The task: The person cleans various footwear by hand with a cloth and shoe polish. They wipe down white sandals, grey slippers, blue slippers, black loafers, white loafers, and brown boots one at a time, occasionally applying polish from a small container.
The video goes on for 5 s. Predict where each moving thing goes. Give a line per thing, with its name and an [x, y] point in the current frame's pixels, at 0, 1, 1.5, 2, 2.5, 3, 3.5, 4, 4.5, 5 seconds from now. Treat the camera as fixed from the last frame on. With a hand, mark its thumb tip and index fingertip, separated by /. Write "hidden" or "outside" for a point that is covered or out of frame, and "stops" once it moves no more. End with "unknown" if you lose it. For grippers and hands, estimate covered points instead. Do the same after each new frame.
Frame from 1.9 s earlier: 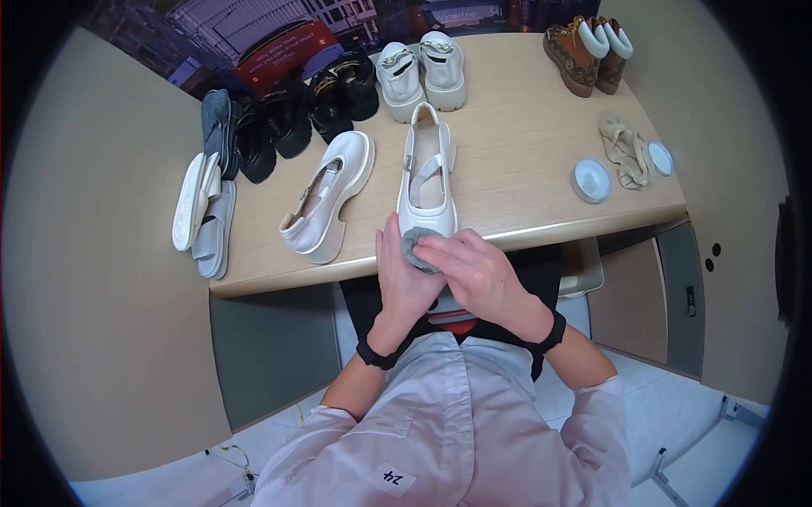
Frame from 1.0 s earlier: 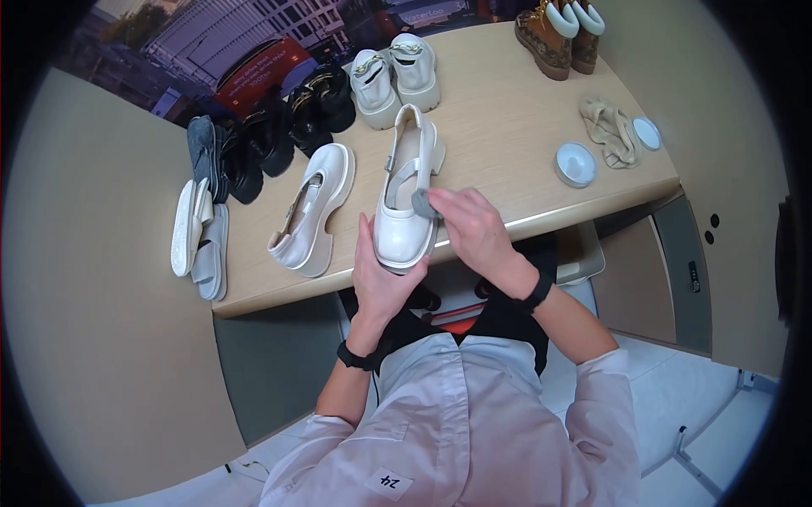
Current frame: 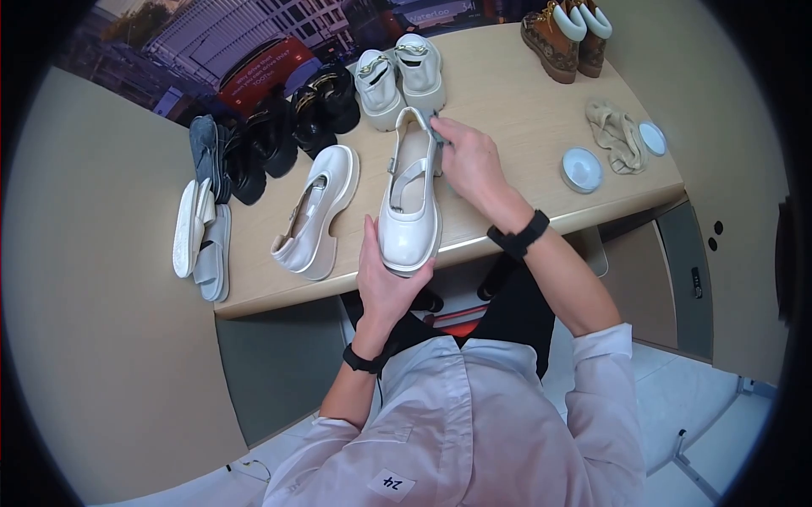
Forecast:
white Mary Jane shoe: [410, 193] [413, 192] [413, 193] [408, 193] [400, 199] [400, 215] [398, 224] [466, 160] [499, 159] [515, 90]
white Mary Jane shoe: [316, 212] [316, 212] [316, 212] [316, 212] [316, 212] [316, 214] [318, 214] [347, 207] [439, 166] [471, 109]
green cloth: [436, 127] [604, 156] [611, 158] [542, 103] [556, 112] stops
left hand: [427, 262]/[363, 217] [427, 264]/[364, 220] [427, 265]/[367, 220] [426, 266]/[367, 220] [384, 297]/[332, 266] [328, 273]/[274, 247] [328, 264]/[294, 239] [363, 263]/[324, 237] [451, 228]/[419, 193] [497, 161]/[454, 141]
right hand: [448, 142]/[431, 121] [610, 138]/[599, 114] [611, 154]/[615, 117] [549, 116]/[545, 83] [459, 144]/[423, 96] [460, 187]/[429, 144] [459, 222]/[458, 170] [490, 195]/[535, 165] [491, 215]/[553, 171] [500, 131]/[547, 90]

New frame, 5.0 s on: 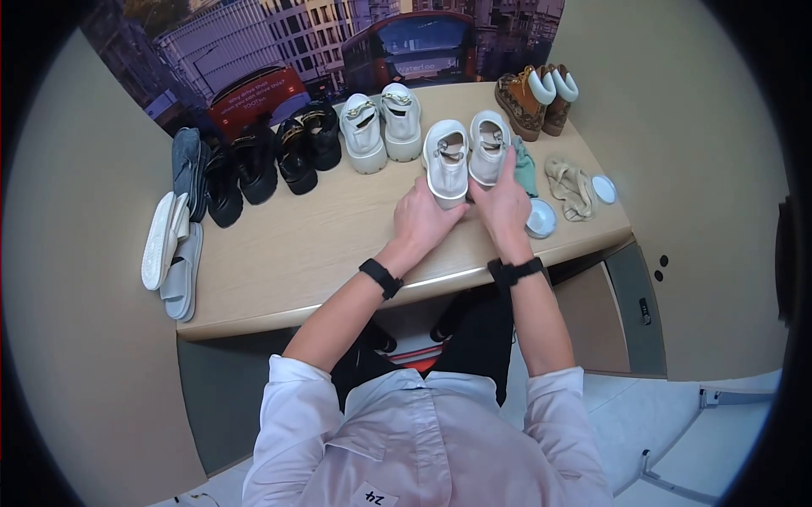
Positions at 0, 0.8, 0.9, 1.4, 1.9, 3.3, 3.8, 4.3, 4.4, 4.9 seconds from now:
white Mary Jane shoe: [488, 147] [482, 105] [483, 103] [482, 110] stops
white Mary Jane shoe: [447, 161] [448, 110] stops
brown boot with white collar: [524, 101] [524, 101] [524, 101] [524, 101] [532, 104] [418, 258] [378, 252] [390, 244] [391, 244] [354, 238]
brown boot with white collar: [558, 100] [558, 100] [558, 100] [556, 101] [558, 94] [419, 204] [407, 200] [422, 216] [425, 218] [438, 212]
left hand: [467, 208]/[430, 189] [474, 142]/[445, 143] [467, 142]/[442, 139] [424, 220]/[417, 207] [383, 277]/[383, 260] [323, 326]/[324, 303] [342, 306]/[326, 270] [408, 311]/[353, 252] [404, 311]/[356, 255] [359, 262]/[325, 239]
right hand: [470, 182]/[515, 149] [477, 138]/[513, 103] [479, 138]/[514, 103] [556, 71]/[570, 73] [551, 72]/[563, 76] [447, 200]/[456, 194] [395, 224]/[416, 223] [447, 207]/[453, 191] [483, 203]/[485, 188] [430, 265]/[471, 202]

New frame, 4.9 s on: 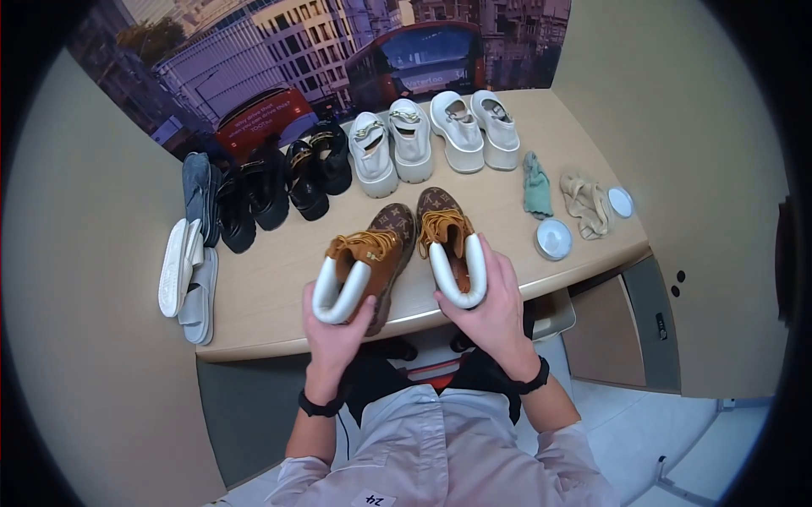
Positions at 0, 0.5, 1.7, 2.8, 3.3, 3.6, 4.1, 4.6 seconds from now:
beige cloth: [585, 203] [585, 203] [585, 203] [332, 246] [361, 216] [337, 234] [352, 260] [322, 327]
brown boot with white collar: [368, 266] [337, 263] [307, 267] [298, 273] [310, 273] [304, 279] [315, 279] [308, 274]
brown boot with white collar: [450, 246] [475, 236] [461, 206] stops
left hand: [372, 297]/[338, 274] [306, 292]/[292, 261] [271, 288]/[257, 258] [275, 297]/[260, 263] [283, 301]/[269, 280] [285, 302]/[270, 283] [294, 303]/[278, 292] [280, 310]/[268, 296]
right hand: [443, 300]/[483, 235] [510, 260]/[523, 211] [586, 188]/[599, 165] [351, 264]/[333, 227] [370, 217]/[357, 206] [351, 240]/[336, 232] [352, 282]/[354, 248] [322, 341]/[320, 311]

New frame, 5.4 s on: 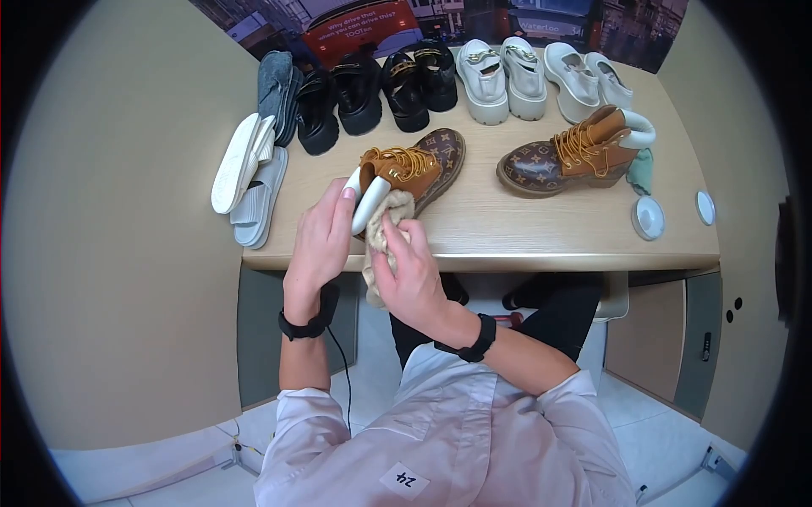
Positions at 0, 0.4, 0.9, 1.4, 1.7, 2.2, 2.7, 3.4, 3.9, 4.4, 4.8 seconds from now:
beige cloth: [387, 222] [445, 205] [423, 230] [490, 239] [481, 248] [502, 254] [503, 251] [441, 148] [404, 200] [400, 183] [404, 204]
brown boot with white collar: [403, 177] [401, 188] [402, 187] [408, 193] [407, 196] [438, 214] [413, 187] [387, 171] stops
left hand: [344, 188]/[355, 196] [333, 184]/[343, 200] [338, 189]/[344, 186] [366, 240]/[352, 219] [415, 240]/[385, 230] [407, 214]/[434, 176] [422, 142]/[382, 128] [406, 103]/[381, 110] stops
right hand: [377, 256]/[385, 211] [454, 237]/[444, 200] [430, 265]/[417, 236] [489, 233]/[493, 202] [479, 245]/[482, 215] [503, 248]/[510, 220] [503, 239]/[509, 211] [437, 120]/[448, 98] [413, 222]/[407, 194] [401, 213]/[391, 181] [399, 237]/[399, 200]

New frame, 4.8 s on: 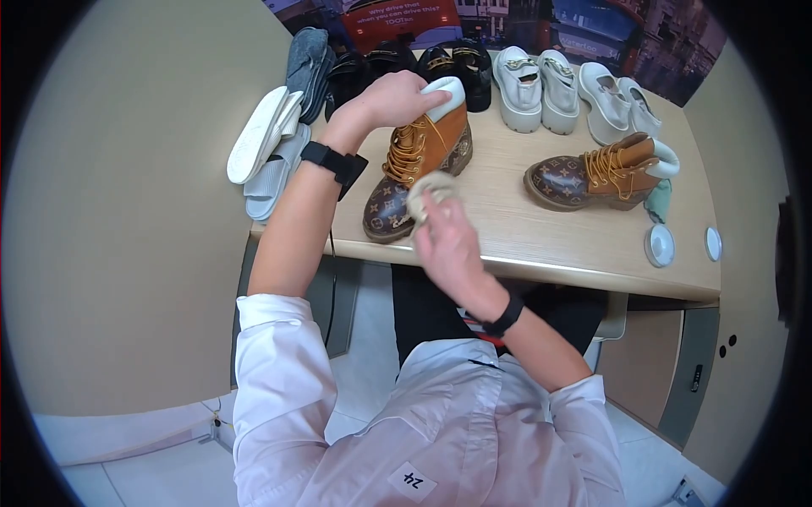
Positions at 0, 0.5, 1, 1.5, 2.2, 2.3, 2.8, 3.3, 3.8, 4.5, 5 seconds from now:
beige cloth: [431, 198] [377, 217] [375, 195] [493, 227] [513, 261] [518, 263] [536, 275] [538, 282] [554, 297] [589, 326] [624, 312]
brown boot with white collar: [421, 156] [419, 154] [424, 152] [415, 164] [405, 178] [408, 179] [413, 185] [411, 186] [422, 183] stops
brown boot with white collar: [601, 175] [601, 175] [601, 175] [601, 175] [601, 175] [601, 175] [601, 175] [601, 175] [601, 175] [610, 184] [563, 189]
left hand: [452, 98]/[420, 104] [446, 106]/[424, 101] [446, 106]/[429, 97] [434, 100]/[408, 100] [350, 136]/[383, 104] [358, 135]/[390, 108] [380, 170]/[340, 158] [392, 181]/[343, 176] [663, 210]/[677, 142] [639, 168]/[658, 165] [547, 177]/[594, 187]
right hand: [422, 230]/[426, 194] [380, 248]/[361, 230] [384, 217]/[370, 196] [497, 233]/[496, 203] [513, 260]/[516, 235] [520, 262]/[524, 237] [539, 272]/[546, 249] [542, 275]/[551, 256] [560, 288]/[570, 268] [594, 316]/[598, 298] [639, 299]/[639, 281]

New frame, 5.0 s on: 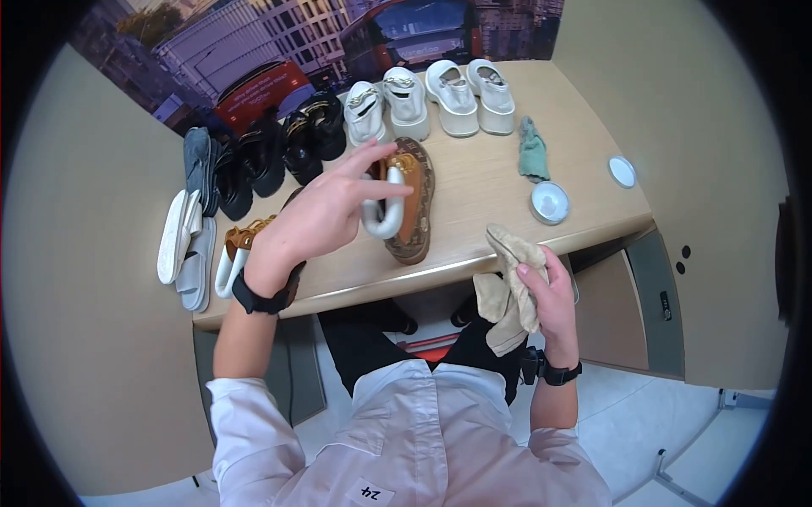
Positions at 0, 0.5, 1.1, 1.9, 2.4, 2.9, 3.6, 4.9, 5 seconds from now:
beige cloth: [510, 285] [507, 258] [430, 207] [454, 193] [430, 210] [362, 263] [388, 235] [474, 198] [475, 196]
brown boot with white collar: [403, 199] [404, 201] [383, 211] [389, 209] [388, 208] [392, 201] [385, 200] [387, 206] [387, 207]
left hand: [354, 202]/[401, 189] [382, 209]/[369, 178] [365, 211]/[341, 176] [363, 210]/[340, 179] [365, 204]/[342, 176] [357, 200]/[342, 179] [349, 194]/[342, 176] [347, 205]/[342, 174] [348, 206]/[341, 175]
right hand: [519, 266]/[517, 249] [516, 232]/[515, 213] [416, 179]/[412, 165] [440, 153]/[447, 150] [423, 227]/[434, 196] [348, 272]/[358, 259] [394, 239]/[380, 220] [473, 169]/[477, 151] [476, 170]/[481, 151]

